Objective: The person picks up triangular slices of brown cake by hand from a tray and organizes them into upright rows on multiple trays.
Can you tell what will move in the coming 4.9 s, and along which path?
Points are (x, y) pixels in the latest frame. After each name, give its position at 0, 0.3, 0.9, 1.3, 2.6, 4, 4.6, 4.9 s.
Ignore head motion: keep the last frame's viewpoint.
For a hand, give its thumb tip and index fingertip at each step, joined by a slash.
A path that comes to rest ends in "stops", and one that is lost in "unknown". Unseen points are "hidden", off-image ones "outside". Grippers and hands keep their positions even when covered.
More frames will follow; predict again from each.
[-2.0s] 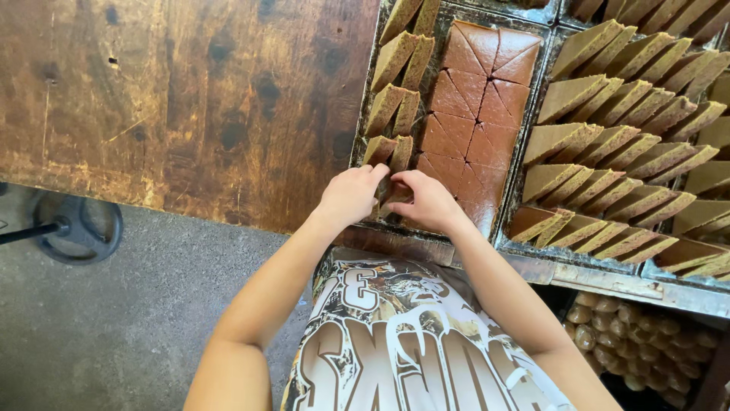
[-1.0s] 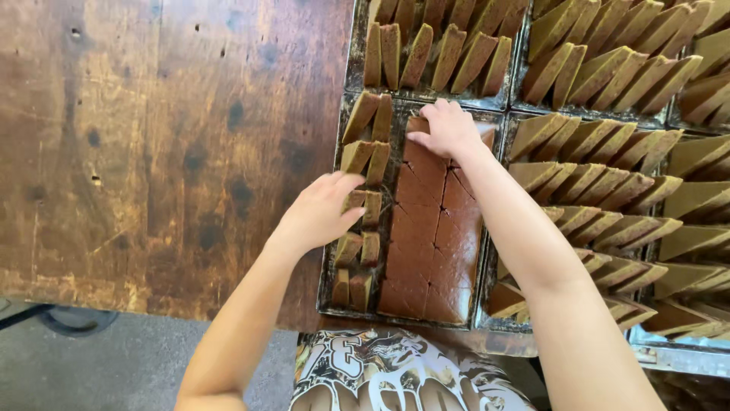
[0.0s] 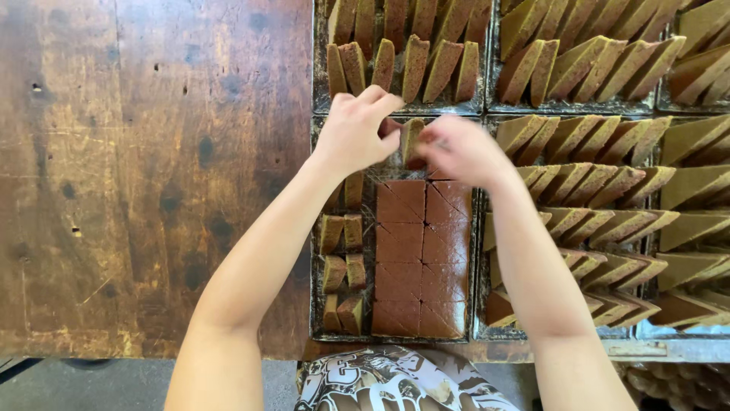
triangular brown cake slice: (394, 208) (394, 208) (395, 211) (385, 165) (389, 176) stops
triangular brown cake slice: (411, 194) (407, 195) (412, 177) (418, 182) stops
triangular brown cake slice: (391, 249) (391, 249) (391, 249) (391, 249) (404, 242) (388, 205) stops
triangular brown cake slice: (408, 235) (408, 235) (408, 235) (408, 235) (416, 216) (413, 193) stops
triangular brown cake slice: (389, 288) (389, 288) (389, 288) (389, 288) (389, 288) (403, 269) (393, 241) (392, 238)
triangular brown cake slice: (406, 275) (406, 275) (406, 275) (406, 275) (406, 275) (410, 234) stops
left hand: (396, 133)/(397, 107) (397, 152)/(392, 126) (400, 227)/(392, 199) (386, 184)/(373, 154) (397, 266)/(421, 231) (397, 288)/(395, 263) (394, 258)/(394, 227) (386, 248)/(386, 224)
right hand: (418, 150)/(422, 140) (384, 203)/(395, 182) (416, 185)/(413, 163) (413, 208)/(413, 201) (416, 225)/(410, 196) (415, 244)/(411, 223) (411, 284)/(414, 264) (392, 304)/(396, 272)

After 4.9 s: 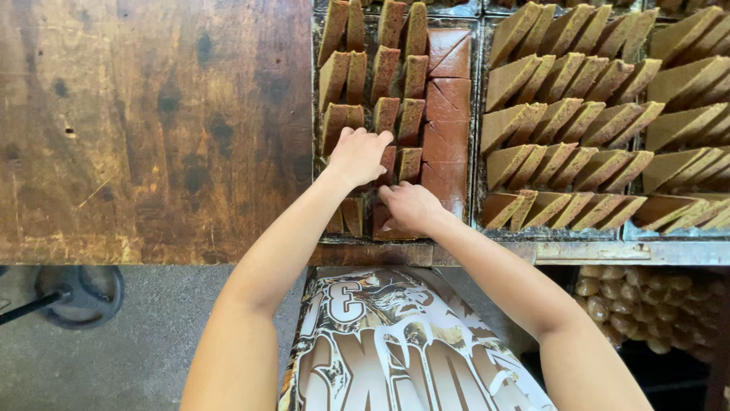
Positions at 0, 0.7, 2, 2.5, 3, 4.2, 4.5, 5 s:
triangular brown cake slice: (387, 228) (391, 222) (371, 228) stops
triangular brown cake slice: (399, 217) (408, 203) (399, 225) stops
triangular brown cake slice: (444, 43) (444, 43) (444, 43) (447, 59) (438, 50) (455, 37) stops
triangular brown cake slice: (455, 63) (455, 63) (466, 54) (474, 50) (491, 35) (476, 38) stops
triangular brown cake slice: (455, 91) (455, 91) (455, 91) (455, 91) (455, 91) (503, 134) (471, 151) (473, 149)
triangular brown cake slice: (440, 107) (440, 107) (440, 107) (440, 107) (440, 107) (443, 135) (452, 134) (459, 122)
left hand: (381, 173)/(381, 148) (390, 225)/(391, 220) (432, 97)/(449, 71) (455, 54)/(458, 36) (434, 51)/(453, 20) (445, 154)/(443, 124) (434, 148)/(452, 130) (442, 139)/(463, 115)
right hand: (386, 230)/(390, 201) (414, 205)/(406, 183) (442, 92)/(449, 83) (442, 66)/(468, 51) (478, 70)/(493, 64) (501, 141)/(523, 137) (476, 158)/(494, 153) (481, 153)/(494, 149)

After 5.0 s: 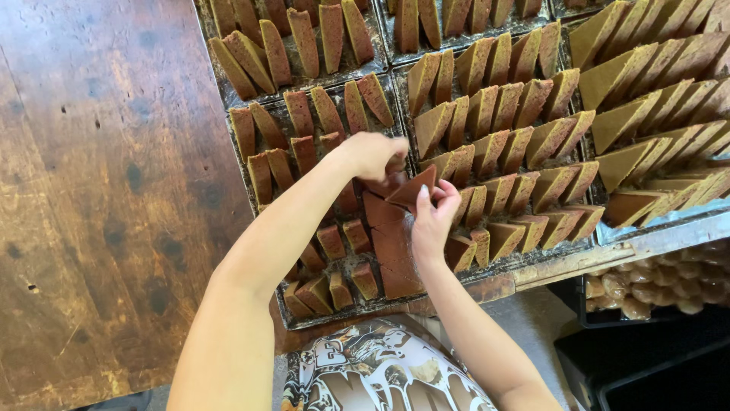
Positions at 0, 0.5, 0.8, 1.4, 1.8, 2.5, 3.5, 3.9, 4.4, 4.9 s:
triangular brown cake slice: (414, 190) (420, 175) (400, 163) (366, 146) (364, 153) stops
triangular brown cake slice: (395, 167) (389, 145) (388, 146) stops
triangular brown cake slice: (388, 187) (388, 187) (388, 187) (391, 179) (397, 248) (413, 252) (378, 195) (378, 193) (366, 180) (366, 180)
triangular brown cake slice: hidden (381, 210) (381, 210) (381, 210) (397, 215) (398, 196) (397, 191) (391, 189) stops
triangular brown cake slice: hidden (401, 234) (401, 234) (401, 234) (401, 234) (401, 234) (401, 234) (395, 225) (408, 266) (408, 287)
triangular brown cake slice: hidden (389, 249) (389, 249) (389, 249) (389, 249) (389, 249) (389, 249) (389, 249) (395, 235) (405, 228)
left hand: (385, 186)/(398, 158) (394, 165)/(398, 110) (403, 167)/(406, 143) (379, 160)/(375, 126) (405, 217)/(392, 191) (416, 179)/(408, 163) (380, 193)/(379, 181) (382, 193)/(378, 165) (403, 232)/(390, 214) (405, 221)/(399, 197)
right hand: (424, 191)/(437, 181) (449, 164)/(440, 162) (424, 148)/(405, 144) (394, 197)/(406, 182) (412, 242)/(426, 218) (423, 238)/(421, 218) (399, 195)/(412, 158) (398, 229)/(414, 216) (415, 260)/(432, 227) (405, 274)/(415, 242)

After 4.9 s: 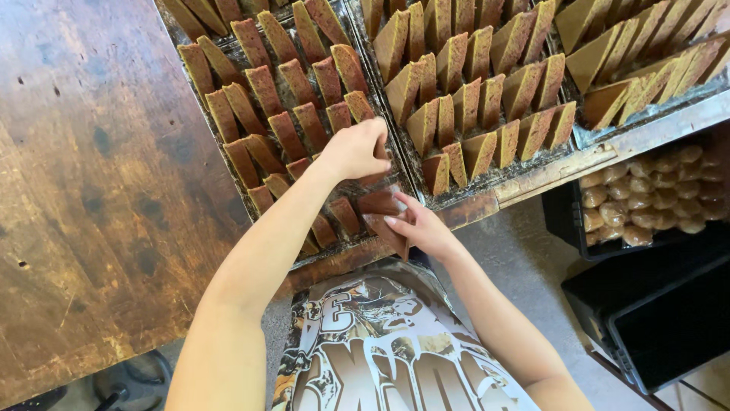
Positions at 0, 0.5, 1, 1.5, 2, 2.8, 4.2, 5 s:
triangular brown cake slice: (389, 232) (395, 196) (336, 169) (356, 163) (350, 141) (350, 141) (350, 141) hidden
triangular brown cake slice: (376, 167) (373, 161) (370, 155) (369, 142) (369, 142) (369, 142) (369, 142) hidden
triangular brown cake slice: (386, 200) (386, 200) (386, 200) (378, 202) (390, 174) (403, 186) (367, 246) (367, 246)
triangular brown cake slice: (363, 225) (363, 225) (363, 225) (363, 225) (363, 225) (373, 183) (383, 182) (383, 182)
left hand: (385, 168)/(376, 144) (381, 214)/(392, 155) (347, 174)/(339, 150) (361, 163)/(353, 141) (377, 164)/(362, 171) (386, 204)/(377, 152) (244, 290)/(222, 275) (292, 405)/(288, 403)
right hand: (389, 224)/(398, 191) (417, 175)/(400, 168) (367, 173)/(372, 128) (380, 207)/(400, 188) (405, 169)/(424, 157) (431, 165)/(417, 161) (385, 220)/(368, 214) (322, 322)/(321, 307)

